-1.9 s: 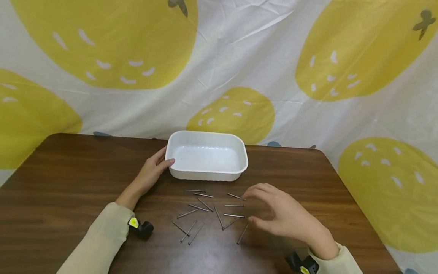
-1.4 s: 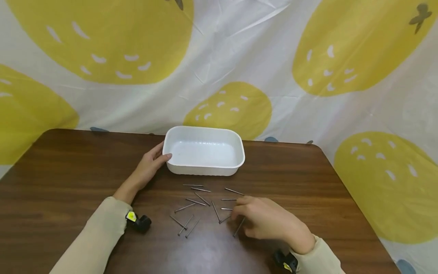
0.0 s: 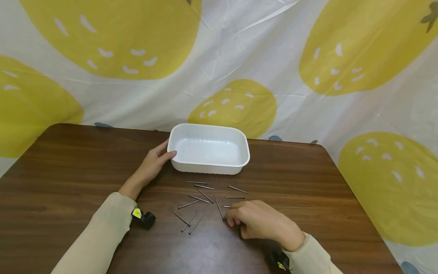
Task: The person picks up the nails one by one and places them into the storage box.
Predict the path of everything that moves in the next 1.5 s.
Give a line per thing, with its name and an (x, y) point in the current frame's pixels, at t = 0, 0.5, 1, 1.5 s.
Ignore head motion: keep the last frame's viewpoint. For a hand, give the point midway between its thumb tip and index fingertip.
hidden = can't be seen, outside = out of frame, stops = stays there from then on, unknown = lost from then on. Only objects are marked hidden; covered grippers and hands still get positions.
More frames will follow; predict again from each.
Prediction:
steel nail: hidden (237, 226) (236, 225) (235, 214)
right hand: (242, 221) (241, 221) (242, 220) (239, 210)

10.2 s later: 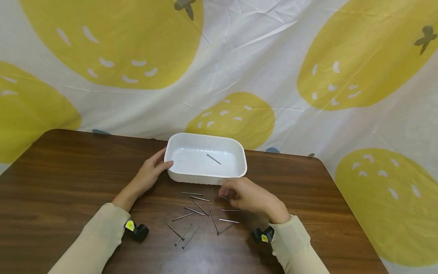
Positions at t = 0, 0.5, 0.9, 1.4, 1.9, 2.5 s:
steel nail: (226, 197) (223, 189) (223, 177) (220, 167) (218, 159) (221, 155)
right hand: (229, 194) (224, 187) (223, 175) (219, 166) (217, 158) (220, 153)

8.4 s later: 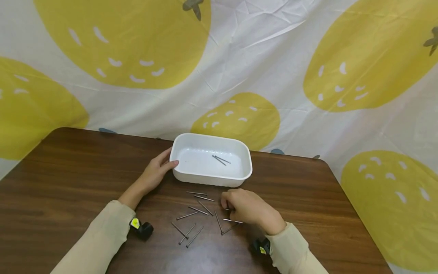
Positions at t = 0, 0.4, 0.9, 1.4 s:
steel nail: (228, 209) (229, 207) (231, 202) (233, 192)
right hand: (233, 207) (232, 204) (233, 199) (233, 189)

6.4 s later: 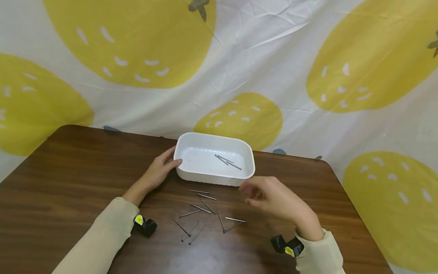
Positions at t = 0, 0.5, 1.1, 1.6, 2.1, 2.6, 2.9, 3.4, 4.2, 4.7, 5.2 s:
steel nail: (235, 219) (235, 219) (235, 219) (231, 217) (230, 215) (231, 214) (232, 210) (236, 195) (237, 166) (232, 162) (231, 163)
right hand: (244, 194) (241, 205) (236, 210) (235, 210) (235, 211) (235, 211) (237, 207) (238, 194) (237, 166) (232, 162) (232, 163)

